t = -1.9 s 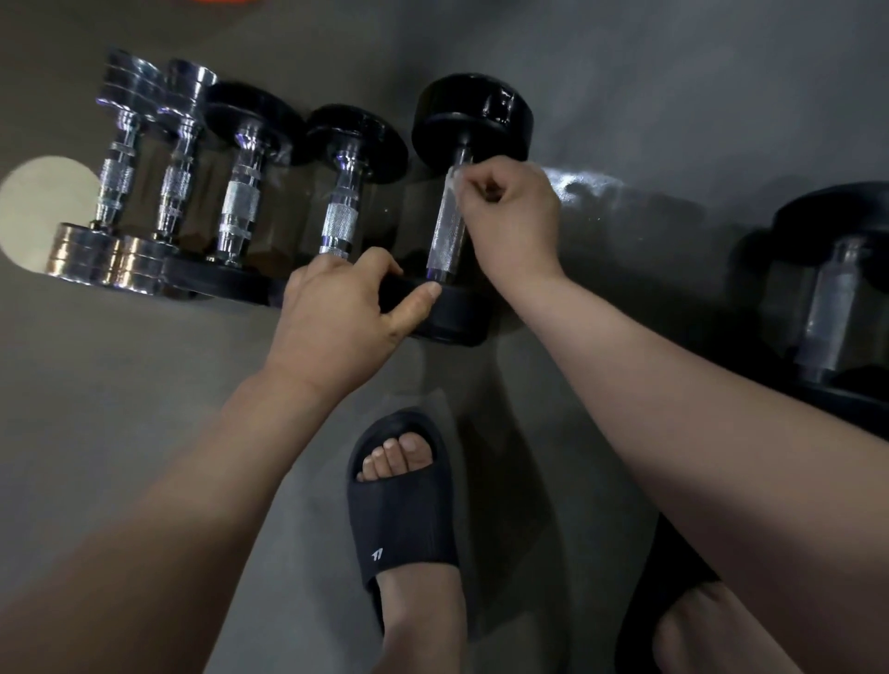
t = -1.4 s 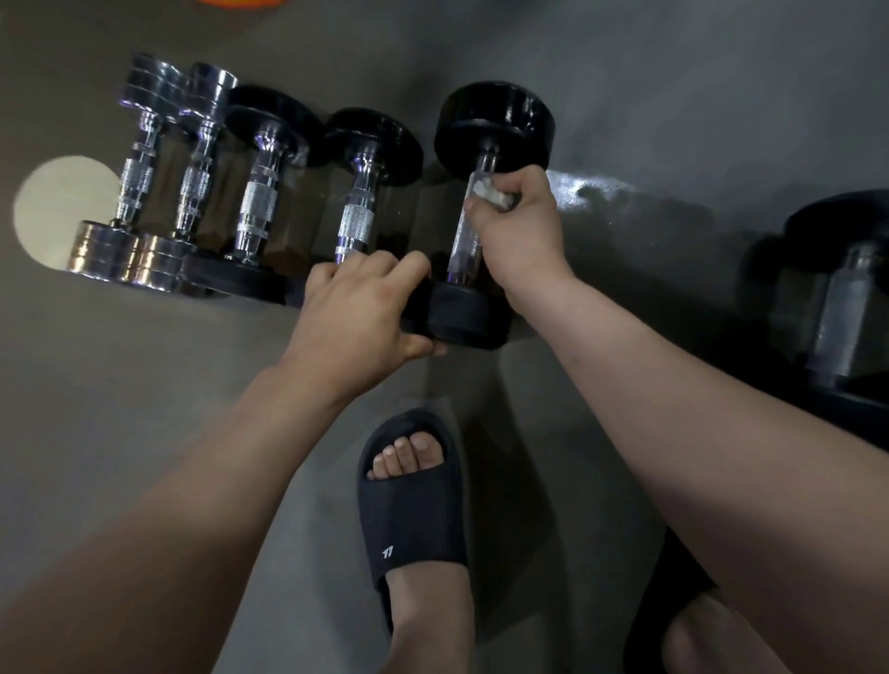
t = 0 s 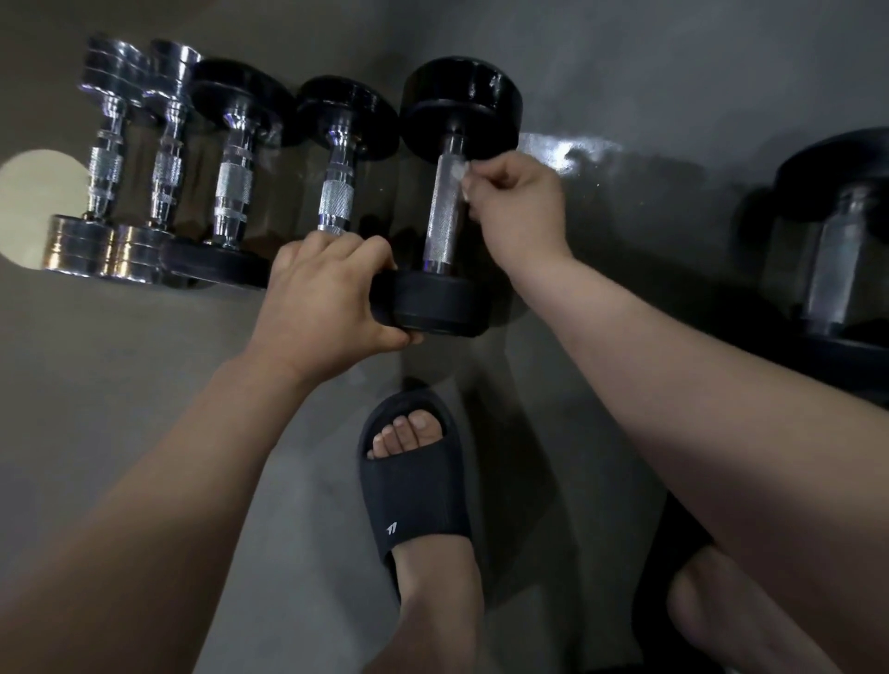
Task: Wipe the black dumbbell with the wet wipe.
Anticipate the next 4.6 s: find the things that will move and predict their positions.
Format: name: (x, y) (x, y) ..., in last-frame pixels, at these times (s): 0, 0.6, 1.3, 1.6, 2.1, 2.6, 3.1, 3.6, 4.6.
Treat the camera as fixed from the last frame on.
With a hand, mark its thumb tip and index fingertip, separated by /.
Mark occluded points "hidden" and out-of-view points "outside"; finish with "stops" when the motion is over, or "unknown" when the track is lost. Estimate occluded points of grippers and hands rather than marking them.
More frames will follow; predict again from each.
white wet wipe: (460, 171) (440, 222) (467, 177) (465, 217) (458, 248) (451, 260) (423, 215) (445, 147) (436, 206)
left hand: (421, 339)/(384, 277) (418, 340)/(383, 275) (419, 337)/(382, 277) (420, 336)/(382, 275) (417, 335)/(382, 274) (415, 337)/(381, 276) (418, 333)/(383, 275) (419, 339)/(383, 275) (411, 208)/(421, 190)
right hand: (466, 182)/(464, 182) (435, 222)/(449, 224) (463, 176)/(477, 193) (459, 202)/(474, 212) (459, 253)/(469, 255) (447, 266)/(462, 263) (428, 213)/(426, 211) (455, 154)/(451, 157) (450, 214)/(450, 175)

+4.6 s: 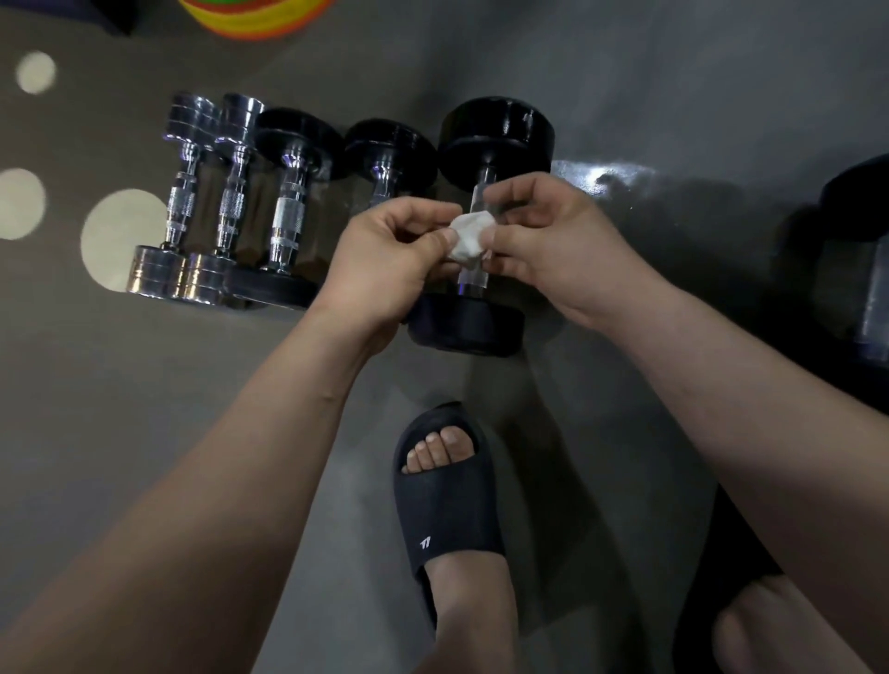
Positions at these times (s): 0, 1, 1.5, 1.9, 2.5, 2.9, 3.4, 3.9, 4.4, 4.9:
white wet wipe: (471, 235) (475, 228) (478, 223) (482, 234) (481, 227) (489, 179) (493, 218) (491, 204) (488, 251) (470, 201)
left hand: (447, 237)/(456, 220) (459, 235)/(458, 234) (465, 211)/(462, 221) (464, 226)/(446, 220) (476, 214)/(462, 228) (475, 179)/(470, 187) (496, 203)/(458, 212) (493, 193)/(459, 202) (501, 240)/(457, 248) (478, 212)/(477, 214)
right hand: (483, 241)/(484, 206) (482, 224)/(481, 200) (474, 233)/(479, 223) (500, 237)/(501, 235) (499, 233)/(489, 223) (506, 184)/(507, 194) (493, 226)/(492, 223) (484, 334)/(496, 313) stops

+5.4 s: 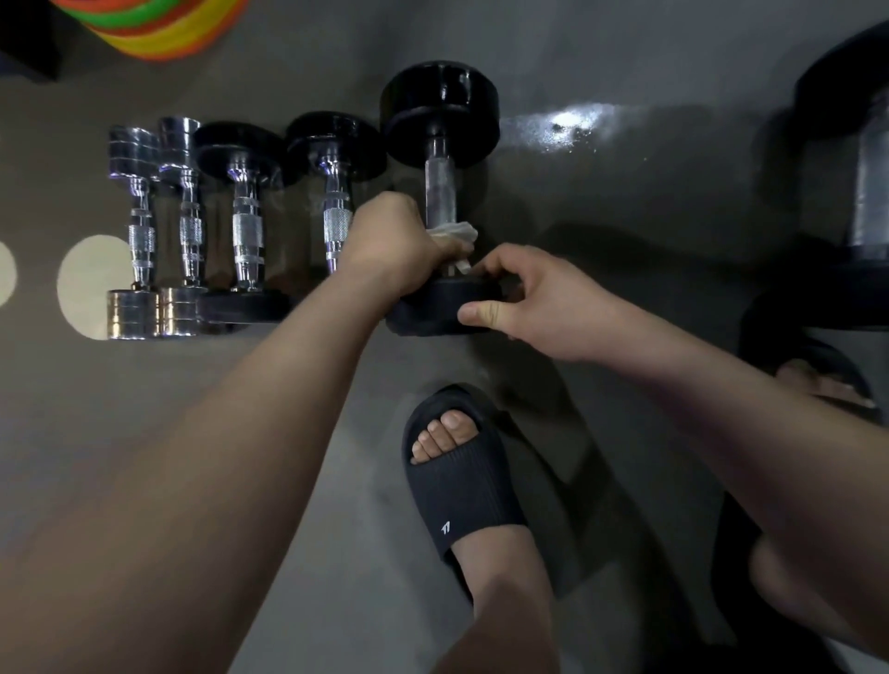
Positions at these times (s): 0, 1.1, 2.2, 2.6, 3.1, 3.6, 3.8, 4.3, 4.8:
white wet wipe: (456, 240) (439, 172) (453, 163) (454, 231) (433, 200) (429, 236) (441, 257) (662, 178) outside
left hand: (472, 239)/(424, 250) (396, 212)/(400, 200) (419, 251)/(408, 279) (417, 250)/(404, 286) (414, 252)/(403, 287) (404, 267)/(395, 292) (402, 271)/(391, 289) (581, 169)/(574, 172) outside
right hand: (459, 309)/(473, 284) (434, 168)/(451, 187) (440, 144)/(449, 174) (454, 230)/(464, 253) (426, 180)/(460, 219) (428, 224)/(461, 234) (431, 260)/(461, 251) (674, 171)/(665, 182) outside

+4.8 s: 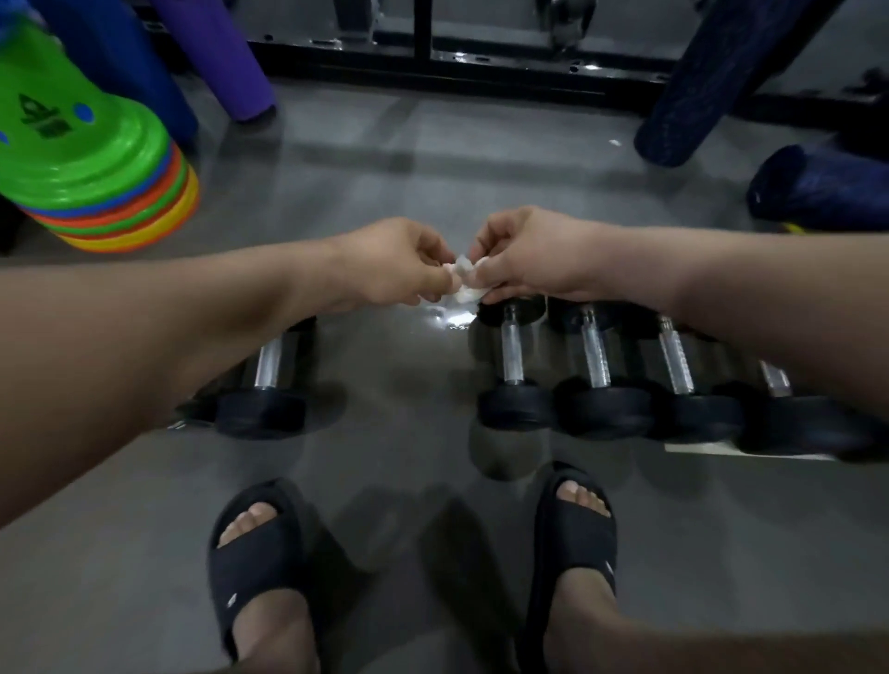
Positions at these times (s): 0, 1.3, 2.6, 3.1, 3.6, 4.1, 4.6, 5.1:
white wet wipe: (464, 281) (530, 335) (528, 332) (520, 337) (521, 341) (525, 333) (513, 331) (510, 329)
left hand: (461, 281)/(454, 273) (481, 354)/(492, 352) (517, 343)/(520, 337) (515, 342)/(516, 337) (515, 345)/(510, 329) (517, 350)/(517, 345) (494, 356)/(499, 358) (487, 362)/(494, 361)
right hand: (467, 284)/(470, 265) (544, 331)/(532, 331) (541, 331)/(541, 321) (529, 347)/(525, 333) (527, 350)/(524, 350) (524, 338)/(529, 330) (517, 334)/(516, 330) (515, 328)/(512, 332)

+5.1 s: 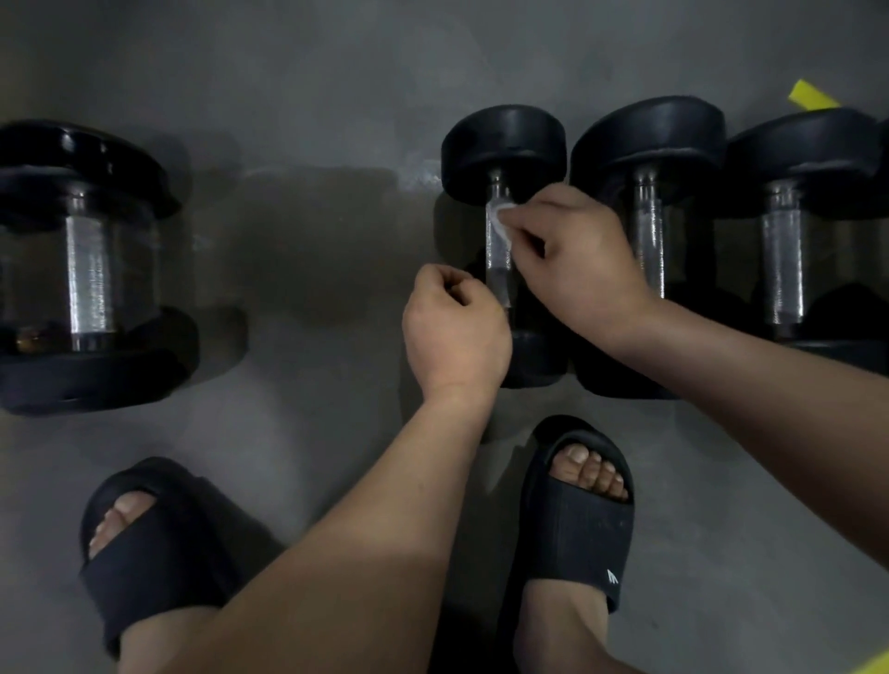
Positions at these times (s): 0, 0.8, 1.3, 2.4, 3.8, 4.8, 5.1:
white wet wipe: (500, 220) (497, 270) (504, 268) (501, 236) (503, 232) (488, 297) (473, 305)
small matte black dumbbell: (500, 252) (504, 250) (505, 251) (506, 251) (506, 249) (490, 248) (477, 247)
left hand: (456, 284)/(469, 283) (448, 301)/(468, 285) (442, 311)/(459, 295) (447, 308)/(467, 293) (448, 307)/(471, 294) (426, 311)/(447, 299) (414, 311)/(426, 305)
right hand: (510, 220)/(505, 223) (514, 282)/(498, 276) (515, 272)/(497, 265) (502, 233)/(497, 234) (505, 232)/(506, 240) (506, 306)/(486, 305) (503, 310)/(469, 310)

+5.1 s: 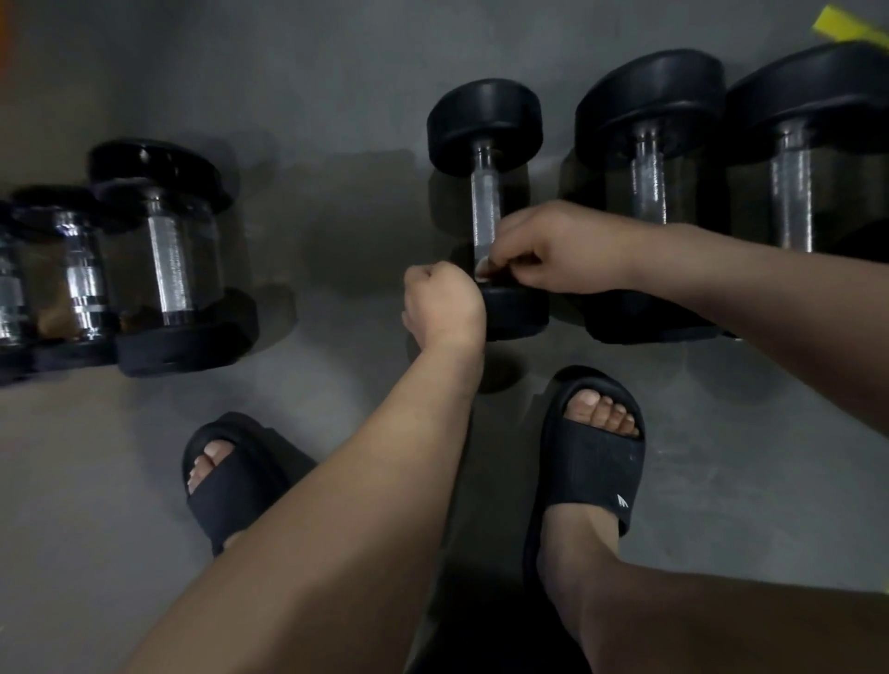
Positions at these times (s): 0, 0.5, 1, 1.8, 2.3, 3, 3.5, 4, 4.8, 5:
white wet wipe: (483, 267) (485, 256) (482, 203) (478, 188) (471, 181) (449, 181) (448, 192) (448, 183) (442, 187) (445, 216)
small matte black dumbbell: (486, 214) (486, 215) (485, 215) (481, 217) (471, 217) (453, 219) stops
left hand: (433, 277)/(443, 271) (428, 281)/(442, 272) (424, 275)/(440, 271) (420, 278)/(438, 273) (411, 282)/(426, 273) (396, 273)/(415, 272) (395, 275)/(415, 272) (395, 276)/(414, 270) (391, 279)/(414, 273) (388, 280)/(409, 273)
right hand: (510, 269)/(480, 272) (502, 258)/(481, 262) (479, 201)/(478, 205) (480, 184)/(490, 207) (470, 174)/(479, 200) (447, 173)/(463, 202) (450, 209)/(449, 207) (450, 189)/(457, 194) (442, 194)/(437, 194) (446, 224)/(449, 229)

